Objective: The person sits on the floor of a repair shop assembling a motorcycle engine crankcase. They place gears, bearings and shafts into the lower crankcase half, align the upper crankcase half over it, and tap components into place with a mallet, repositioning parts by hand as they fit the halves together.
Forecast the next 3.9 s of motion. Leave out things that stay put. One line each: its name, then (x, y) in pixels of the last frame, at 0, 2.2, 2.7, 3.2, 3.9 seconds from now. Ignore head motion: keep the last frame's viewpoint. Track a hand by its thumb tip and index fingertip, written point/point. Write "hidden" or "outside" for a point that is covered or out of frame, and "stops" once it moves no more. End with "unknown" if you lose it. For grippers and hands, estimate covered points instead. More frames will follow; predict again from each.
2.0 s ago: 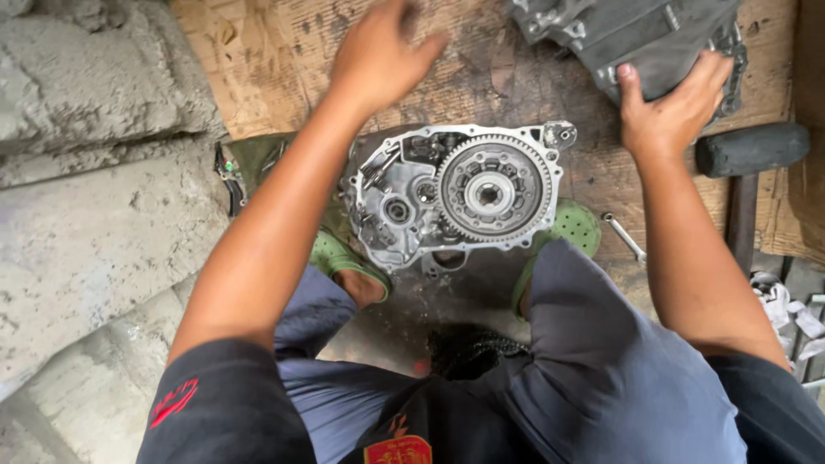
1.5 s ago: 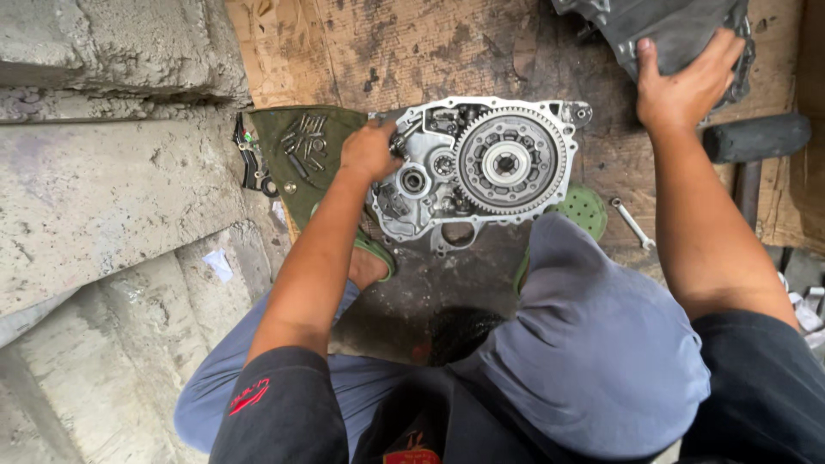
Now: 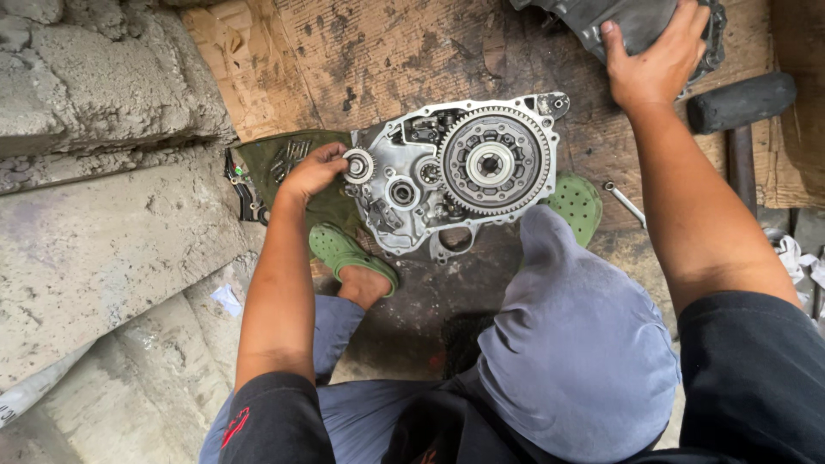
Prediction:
grey cast-metal crankcase cover half: (634, 26) (639, 43) hidden hidden (640, 33)
small steel gear with hub: (357, 165) (368, 179) (369, 183) (373, 180) (382, 174)
left hand: (355, 160)/(360, 156) (357, 174)/(368, 160) (368, 182)/(370, 168) (374, 177)/(374, 165) (388, 179)/(360, 164)
right hand: (612, 40)/outside (607, 35)/(665, 6) unknown

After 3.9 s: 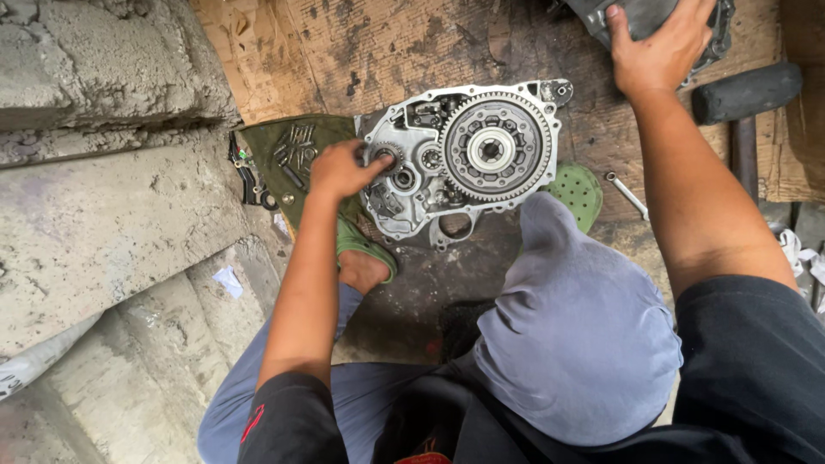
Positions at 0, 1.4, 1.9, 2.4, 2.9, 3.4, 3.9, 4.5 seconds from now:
left hand: (390, 163)/(363, 148) (399, 108)/(419, 134) (400, 132)/(393, 141) (396, 131)/(391, 136) (406, 131)/(398, 134) (409, 130)/(399, 139) (376, 146)/(354, 164) (394, 183)/(388, 141)

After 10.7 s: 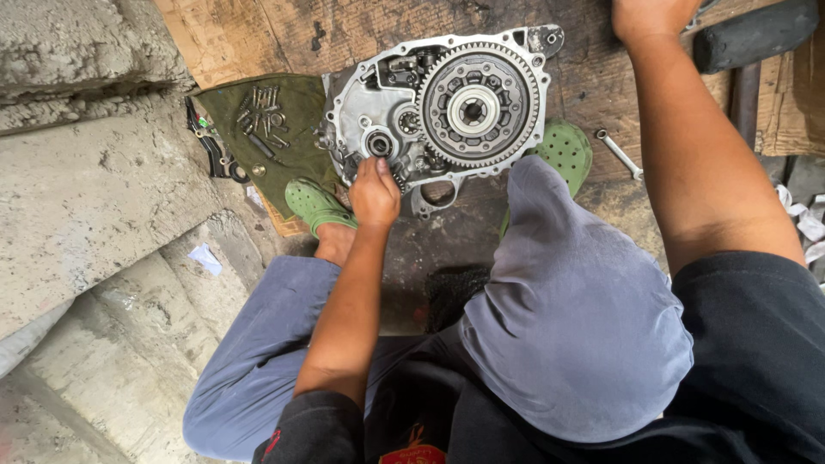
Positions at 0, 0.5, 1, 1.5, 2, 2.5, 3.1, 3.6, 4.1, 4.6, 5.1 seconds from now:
small steel gear with hub: (389, 178) (386, 181) (245, 264) (74, 403) (147, 358) (160, 359) (148, 362) (122, 376) (87, 404) (31, 445) (30, 446)
short smooth steel shaft: hidden hidden (319, 188) (332, 233) (452, 146) (445, 148) (439, 148) (421, 130) (402, 111) (382, 91) (388, 90)
left hand: (382, 161)/(382, 164) (387, 150)/(383, 158) (245, 180)/(283, 195) (182, 311)/(163, 303) (127, 372)/(117, 365) (128, 384)/(111, 376) (119, 384)/(101, 378) (122, 378)/(102, 371) (125, 369)/(111, 369) (114, 364)/(101, 361) (121, 361)/(109, 359)

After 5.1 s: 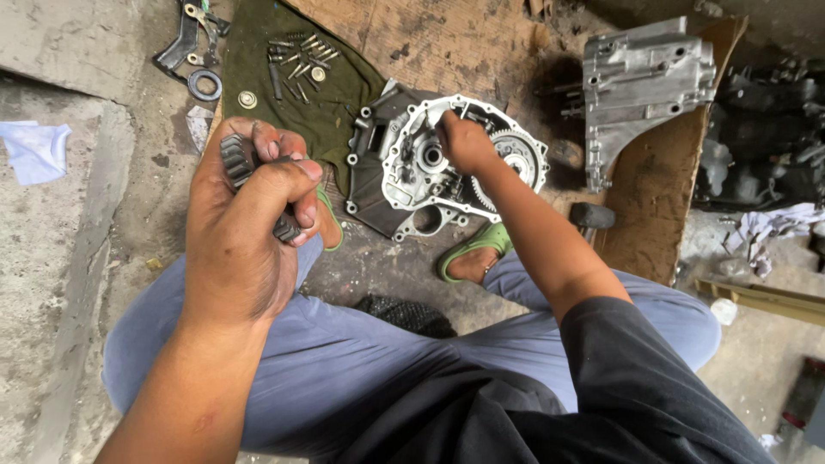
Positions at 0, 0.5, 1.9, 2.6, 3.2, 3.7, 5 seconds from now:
small steel gear with hub: (260, 186) (280, 188) (537, 165) (476, 124) (463, 125) (457, 129) (457, 129)
left hand: (301, 169)/(271, 154) (311, 171)/(279, 155) (434, 112)/(427, 123) (434, 155)/(404, 125) (441, 162)/(412, 130) (442, 164)/(413, 132) (444, 160)/(417, 121)
right hand: (438, 134)/(446, 128) (435, 127)/(441, 116) (443, 145)/(439, 133) (467, 113)/(465, 107) (452, 117)/(453, 104) (452, 124)/(453, 117) (440, 153)/(458, 139)

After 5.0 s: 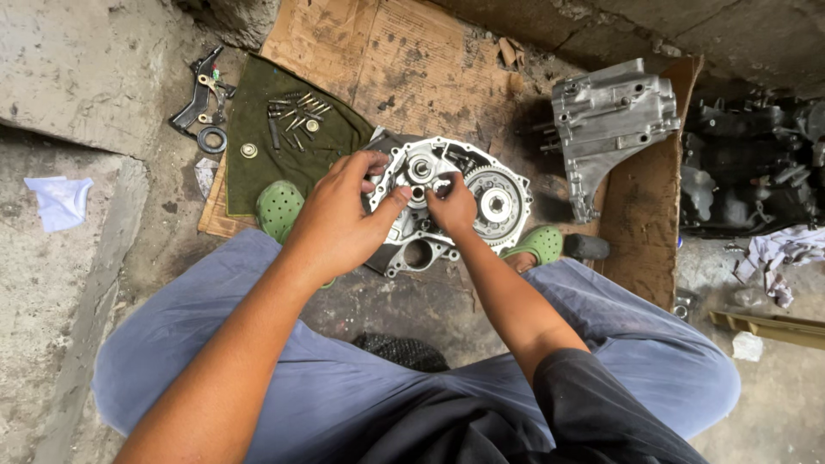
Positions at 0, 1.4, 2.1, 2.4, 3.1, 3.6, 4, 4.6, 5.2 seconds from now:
right hand: (427, 195)/(444, 182) (421, 195)/(447, 173) (399, 180)/(433, 146) (399, 176)/(417, 155) (407, 198)/(411, 180) (407, 202)/(417, 157) (412, 185)/(410, 146) (416, 190)/(414, 153) (409, 205)/(409, 197)

